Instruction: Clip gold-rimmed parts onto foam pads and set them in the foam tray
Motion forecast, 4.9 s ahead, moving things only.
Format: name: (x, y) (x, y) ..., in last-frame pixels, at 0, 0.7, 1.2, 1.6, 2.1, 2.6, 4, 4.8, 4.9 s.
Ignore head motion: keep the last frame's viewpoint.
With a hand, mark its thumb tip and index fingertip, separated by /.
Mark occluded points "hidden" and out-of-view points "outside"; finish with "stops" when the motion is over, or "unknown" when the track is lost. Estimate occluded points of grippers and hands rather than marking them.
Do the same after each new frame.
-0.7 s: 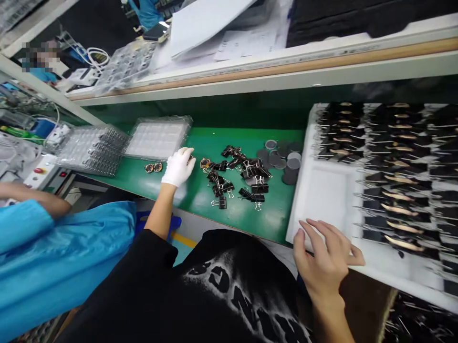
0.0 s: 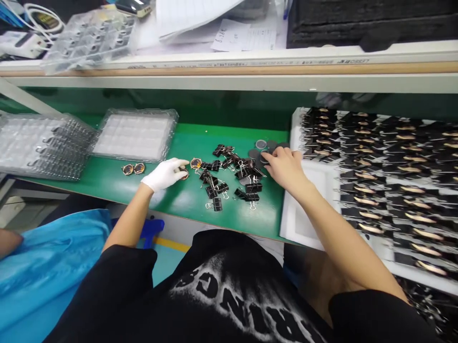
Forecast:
gold-rimmed round part: (183, 173) (202, 176) (255, 198) (273, 199) (269, 194) (282, 199) (278, 195) (271, 201) (272, 205)
round gray foam pad: (263, 159) (251, 183) (254, 201) (269, 198) (264, 194) (275, 199) (276, 195) (266, 201) (266, 204)
black binder clip: hidden hidden (208, 167) (208, 167) (252, 183) (263, 192) (275, 208) (281, 206) (283, 207)
black binder clip: hidden hidden hidden hidden hidden hidden (216, 183) (248, 191) (257, 193)
left hand: (184, 173)/(187, 164) (199, 172)/(200, 168) (252, 203)/(255, 191) (207, 168)/(199, 166) (241, 174)/(235, 185) (260, 204)/(234, 203) (213, 184)/(218, 175) (243, 191)/(229, 195) (247, 196)/(225, 196)
right hand: (267, 164)/(263, 155) (255, 182)/(248, 178) (253, 204)/(250, 196) (272, 197)/(266, 196) (269, 192)/(259, 189) (276, 196)/(267, 199) (276, 193)/(268, 192) (264, 201)/(262, 192) (264, 204)/(263, 195)

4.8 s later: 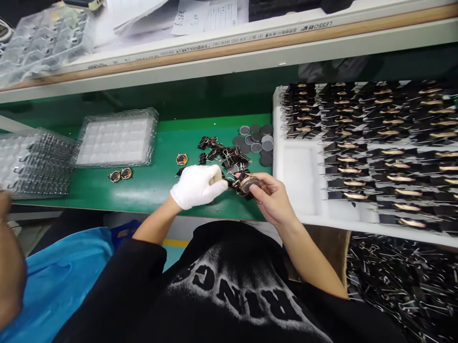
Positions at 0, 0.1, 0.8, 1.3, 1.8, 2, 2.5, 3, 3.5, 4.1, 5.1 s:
gold-rimmed round part: (249, 185) (249, 188) (264, 189) (270, 194) (299, 199) (319, 200) (359, 206) (357, 206) (354, 211) stops
gold-rimmed round part: hidden hidden (109, 179) (109, 179) (109, 179) (109, 179) (109, 179) (109, 179) (109, 179) (104, 179) (165, 175)
round gray foam pad: (250, 186) (250, 189) (264, 190) (271, 195) (298, 202) (318, 203) hidden hidden hidden hidden hidden
black binder clip: (259, 189) (261, 189) (278, 189) (286, 194) (325, 200) (349, 203) (392, 212) (386, 212) (370, 213) stops
black binder clip: (230, 179) (240, 179) (247, 191) (256, 195) (286, 199) (304, 198) (343, 204) (342, 205) (337, 209) stops
left hand: (227, 180)/(216, 186) (233, 185)/(212, 188) (238, 194)/(218, 199) (245, 200)/(225, 200) (297, 198)/(274, 210) (309, 204)/(289, 209) (355, 216)/(328, 202) (341, 218)/(321, 208) (174, 161)/(171, 151) (106, 176)/(106, 172) (190, 162)/(186, 154)
right hand: (247, 186)/(245, 178) (248, 189)/(247, 181) (260, 191)/(257, 185) (264, 197)/(258, 192) (296, 207)/(302, 199) (327, 220)/(376, 208) (359, 228)/(373, 218) (353, 223)/(373, 214) (275, 207)/(275, 198) (247, 193)/(247, 185) (261, 155)/(261, 150)

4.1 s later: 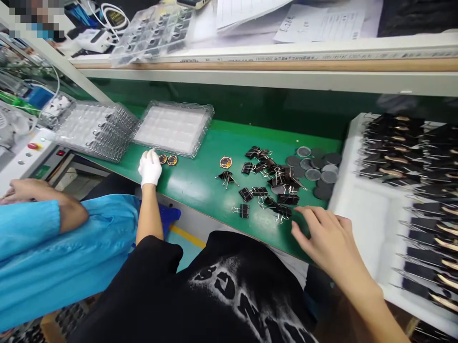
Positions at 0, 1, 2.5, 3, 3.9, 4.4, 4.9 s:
gold-rimmed round part: (225, 162) (232, 159) (323, 213) (314, 233) (333, 220) (334, 219) (325, 217)
gold-rimmed round part: (152, 157) (206, 170) (211, 170) stops
round gray foam pad: hidden (325, 181) (320, 213) (312, 235) (332, 219) (333, 219) (325, 217)
black binder clip: (244, 211) (244, 211) (246, 209) (299, 213) (308, 222) (315, 220) (312, 227)
black binder clip: hidden (247, 192) (247, 192) (247, 192) (247, 192) (247, 192) (231, 206)
left hand: (155, 155)/(155, 151) (234, 165)/(230, 156) (243, 211)/(226, 211) (289, 226)/(268, 228) (298, 233)/(270, 229) (289, 226)/(276, 221) (250, 189)/(241, 187)
right hand: (295, 220)/(296, 211) (323, 183)/(323, 177) (326, 211)/(317, 206) (311, 236)/(311, 226) (333, 218)/(326, 209) (336, 217)/(329, 210) (323, 218)/(315, 209)

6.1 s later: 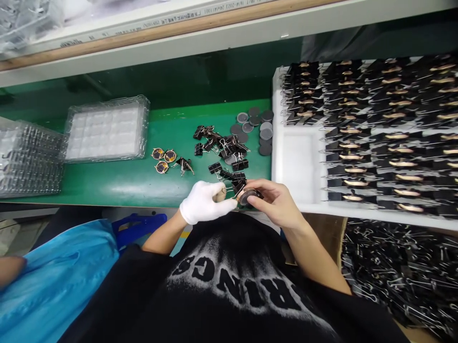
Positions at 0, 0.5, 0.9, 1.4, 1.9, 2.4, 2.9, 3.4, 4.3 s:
gold-rimmed round part: (248, 197) (260, 187) (263, 191) (260, 196) (288, 189) (312, 129) (306, 134) stops
gold-rimmed round part: (162, 167) (162, 167) (162, 167) (162, 167) (162, 167) (162, 167) (161, 167) (160, 168) (240, 170)
round gray foam pad: (249, 198) (261, 189) (263, 193) (260, 197) hidden hidden hidden hidden hidden
round gray foam pad: hidden hidden hidden hidden hidden hidden hidden (258, 155) (268, 165)
black binder clip: (253, 191) (274, 184) (275, 190) (272, 194) (300, 159) (324, 131) (318, 135) stops
black binder clip: (239, 188) (239, 190) (246, 195) (246, 200) (274, 190) (297, 129) (294, 135) stops
left hand: (233, 202)/(215, 202) (228, 195)/(210, 198) (236, 200)/(217, 204) (238, 205)/(219, 206) (290, 186)/(265, 196) (300, 134)/(289, 128) (219, 122)/(215, 116) (163, 170)/(155, 161) (245, 181)/(239, 153)
right hand: (245, 198)/(243, 192) (257, 189)/(254, 185) (259, 197)/(252, 190) (258, 200)/(248, 193) (285, 203)/(274, 202) (288, 196)/(278, 187) (285, 191)/(275, 181) (259, 159)/(260, 152) (271, 158)/(260, 157)

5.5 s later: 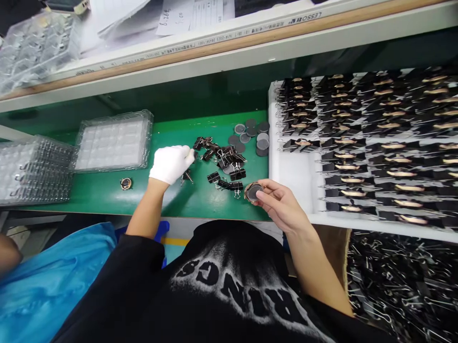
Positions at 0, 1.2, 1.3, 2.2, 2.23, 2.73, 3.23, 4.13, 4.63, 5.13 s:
gold-rimmed round part: (253, 192) (249, 182) (247, 178) (242, 175) (249, 175) (244, 180) (220, 195) (237, 188) (248, 182) (302, 150)
round gray foam pad: (255, 192) (250, 182) (248, 178) (244, 176) (251, 176) (246, 181) (222, 197) (236, 190) (247, 184) hidden
black binder clip: (195, 154) (235, 168) (235, 166) (234, 170) (242, 174) (241, 191) (230, 199) (243, 194) (255, 189) (313, 151)
black binder clip: (186, 174) (186, 174) (186, 174) (186, 174) (186, 174) (189, 177) (214, 181) (229, 178) (239, 176) (288, 150)
left hand: (191, 151)/(184, 161) (229, 130)/(234, 159) (227, 126)/(233, 156) (202, 138)/(224, 156) (197, 142)/(216, 156) (188, 184)/(185, 188) (200, 177)/(206, 180) unknown
right hand: (254, 193)/(253, 187) (247, 184)/(256, 176) (245, 181)/(255, 173) (240, 178)/(251, 175) (247, 177)/(256, 174) (243, 180)/(241, 177) (217, 199)/(215, 193) (230, 190)/(229, 184) (244, 185)/(243, 178) (288, 199)/(300, 188)

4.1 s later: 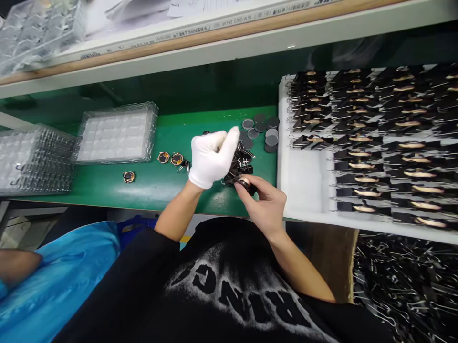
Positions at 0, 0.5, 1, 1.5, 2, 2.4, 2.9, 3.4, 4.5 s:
gold-rimmed round part: (246, 183) (257, 177) (313, 145) (315, 147) (313, 152) stops
gold-rimmed round part: (163, 157) (163, 157) (163, 157) (163, 157) (163, 157) (163, 159) (174, 167) (187, 167) (241, 175)
round gray foam pad: (245, 185) (256, 179) hidden hidden hidden hidden hidden hidden hidden
round gray foam pad: hidden hidden hidden hidden hidden hidden (242, 136) (223, 159) (243, 177)
black binder clip: (252, 190) (265, 184) (329, 147) (329, 149) (327, 154) stops
black binder clip: (238, 172) (250, 170) (300, 145) (302, 146) (300, 152) stops
right hand: (238, 184)/(237, 178) (253, 180)/(251, 173) (299, 196)/(312, 185) (290, 197)/(285, 190) (275, 194)/(273, 184) (271, 159)/(260, 151) (242, 137)/(242, 131) (230, 162)/(225, 160) (239, 180)/(238, 173)

